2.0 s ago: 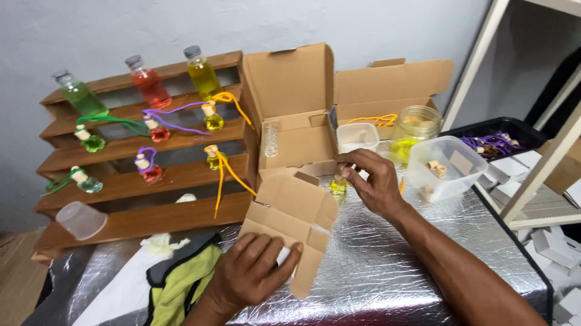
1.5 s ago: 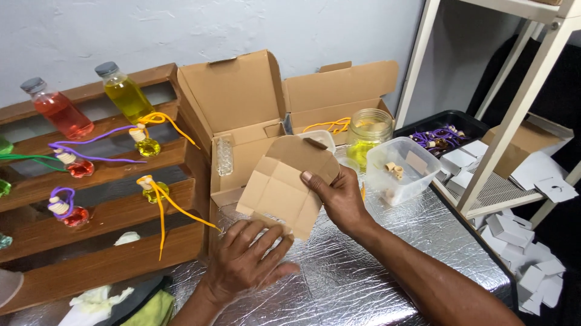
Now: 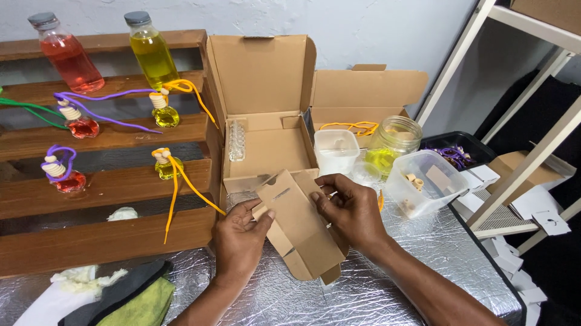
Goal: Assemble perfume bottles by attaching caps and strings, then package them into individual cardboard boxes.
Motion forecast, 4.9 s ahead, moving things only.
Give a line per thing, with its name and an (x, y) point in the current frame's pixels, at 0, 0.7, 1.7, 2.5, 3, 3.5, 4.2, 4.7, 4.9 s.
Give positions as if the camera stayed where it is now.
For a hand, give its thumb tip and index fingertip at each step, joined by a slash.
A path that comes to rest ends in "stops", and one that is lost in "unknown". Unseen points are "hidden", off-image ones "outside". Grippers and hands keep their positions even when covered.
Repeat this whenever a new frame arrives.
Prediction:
small white and brown cardboard box: (300, 225) (279, 239) (285, 244) (289, 248) (288, 247) (285, 251) (286, 253) (289, 256) (296, 256)
left hand: (272, 212)/(264, 202) (264, 206)/(249, 183) (266, 206)/(267, 182) (269, 205)/(270, 203) (269, 207)/(269, 205) (265, 207)/(268, 204) (274, 212)/(275, 205) (277, 217)/(279, 211) (286, 222)/(286, 216)
right hand: (314, 195)/(315, 187) (288, 225)/(288, 206) (295, 220)/(294, 185) (305, 207)/(300, 195) (314, 197)/(298, 193) (316, 196)/(297, 192) (303, 214)/(295, 194) (313, 194)/(308, 199) (310, 191)/(311, 198)

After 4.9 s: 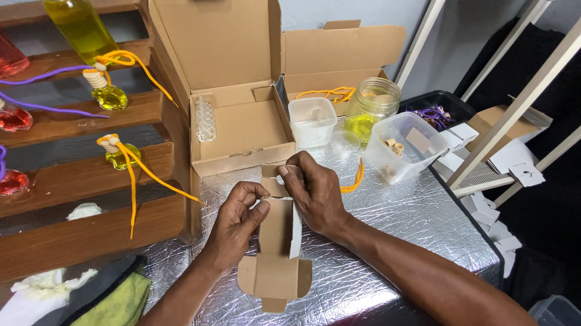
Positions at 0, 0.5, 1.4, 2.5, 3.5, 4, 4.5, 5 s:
small white and brown cardboard box: (277, 237) (268, 241) (265, 236) (267, 242) (262, 223) (263, 229) (261, 236) (259, 235)
left hand: (263, 204)/(264, 197) (254, 197)/(254, 192) (245, 190)/(249, 187) (250, 194)/(253, 190) (235, 189)/(235, 184) (242, 190)/(242, 186) (240, 188)/(242, 186) (237, 190)/(240, 181)
right hand: (285, 169)/(287, 176) (266, 189)/(261, 184) (287, 191)/(265, 163) (276, 186)/(265, 173) (285, 173)/(286, 165) (278, 186)/(274, 185) (273, 190)/(270, 189) (267, 201)/(263, 191)

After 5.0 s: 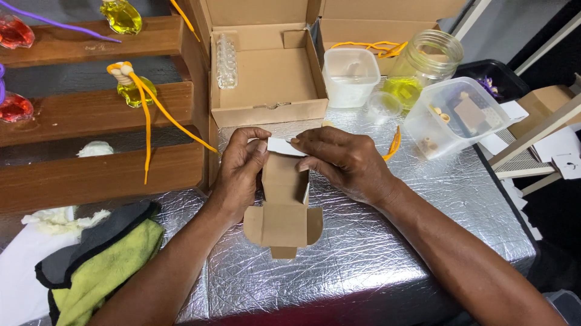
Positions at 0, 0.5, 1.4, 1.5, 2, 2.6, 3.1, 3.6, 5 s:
small white and brown cardboard box: (284, 195) (290, 196) (284, 192) (285, 192) (305, 193) (309, 187) (317, 179) (297, 167) (284, 145)
small yellow perfume bottle with orange string: (334, 138) (334, 138) (334, 138) (334, 138) (334, 138) (334, 138) (334, 138) hidden (342, 117)
left hand: (263, 143)/(266, 134) (278, 149)/(281, 134) (265, 151)/(268, 136) (267, 154)/(270, 140) (276, 154)/(280, 123) (293, 181)/(283, 133) (305, 183)/(287, 135) (285, 171)/(267, 113) (278, 143)/(263, 123)
right hand: (299, 159)/(295, 147) (296, 157)/(296, 138) (310, 143)/(290, 126) (307, 144)/(289, 131) (315, 129)/(300, 129) (321, 139)/(313, 123) (316, 163)/(309, 122) (339, 123)/(293, 126) (342, 115)/(358, 89)

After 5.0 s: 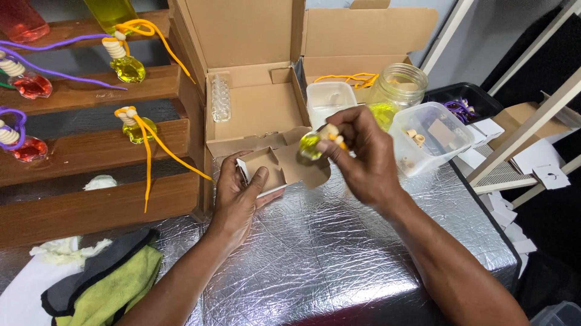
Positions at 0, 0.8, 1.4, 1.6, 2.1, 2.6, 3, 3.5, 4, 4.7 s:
small white and brown cardboard box: (271, 170) (279, 185) (266, 170) (270, 175) (269, 177) (265, 170) (268, 171) (266, 173) (269, 175) (270, 178)
small yellow perfume bottle with orange string: (314, 145) (276, 191) (260, 182) (268, 185) (266, 187) (260, 180) (261, 181) (260, 185) (263, 188) (261, 191)
left hand: (265, 169)/(251, 152) (267, 172)/(269, 159) (250, 168)/(245, 154) (262, 171)/(259, 156) (257, 162)/(259, 155) (246, 164)/(244, 155) (246, 166)/(249, 154) (251, 169)/(254, 155) (266, 172)/(263, 158) (256, 166)/(254, 159)
right hand: (318, 142)/(330, 119) (271, 182)/(272, 164) (303, 190)/(302, 186) (279, 175)/(284, 175) (273, 176)/(271, 177) (277, 187)/(277, 162) (270, 189)/(273, 159) (268, 181)/(267, 181) (272, 181)/(277, 180) (266, 186)/(271, 170)

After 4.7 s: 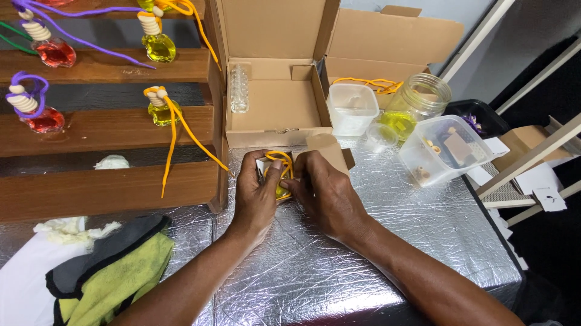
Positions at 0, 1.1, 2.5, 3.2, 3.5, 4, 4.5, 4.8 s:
small yellow perfume bottle with orange string: (281, 186) (274, 176) (287, 186) (287, 186) hidden hidden hidden hidden
left hand: (277, 160)/(274, 154) (265, 159)/(261, 148) (281, 168)/(281, 161) (282, 167)/(283, 161) (291, 178)/(290, 150) (272, 163)/(277, 135) (279, 164)/(281, 138) (277, 164)/(279, 139)
right hand: (287, 181)/(295, 166) (324, 148)/(346, 112) (305, 209)/(305, 146) (294, 208)/(291, 152) (290, 212)/(283, 146) (289, 206)/(281, 144) (280, 191)/(280, 142) (284, 184)/(280, 140)

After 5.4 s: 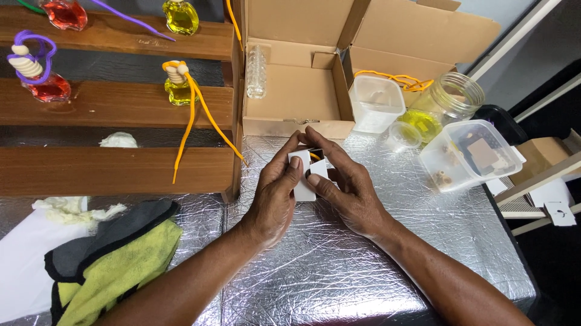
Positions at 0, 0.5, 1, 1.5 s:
small white and brown cardboard box: (307, 174) (300, 177) (311, 176) (504, 269)
left hand: (295, 159)/(297, 132) (312, 161)/(298, 127) (307, 161)/(304, 138) (345, 264)/(338, 205)
right hand: (309, 177)/(307, 127) (282, 228)/(309, 128) (305, 196)/(327, 134) (537, 269)/(523, 230)

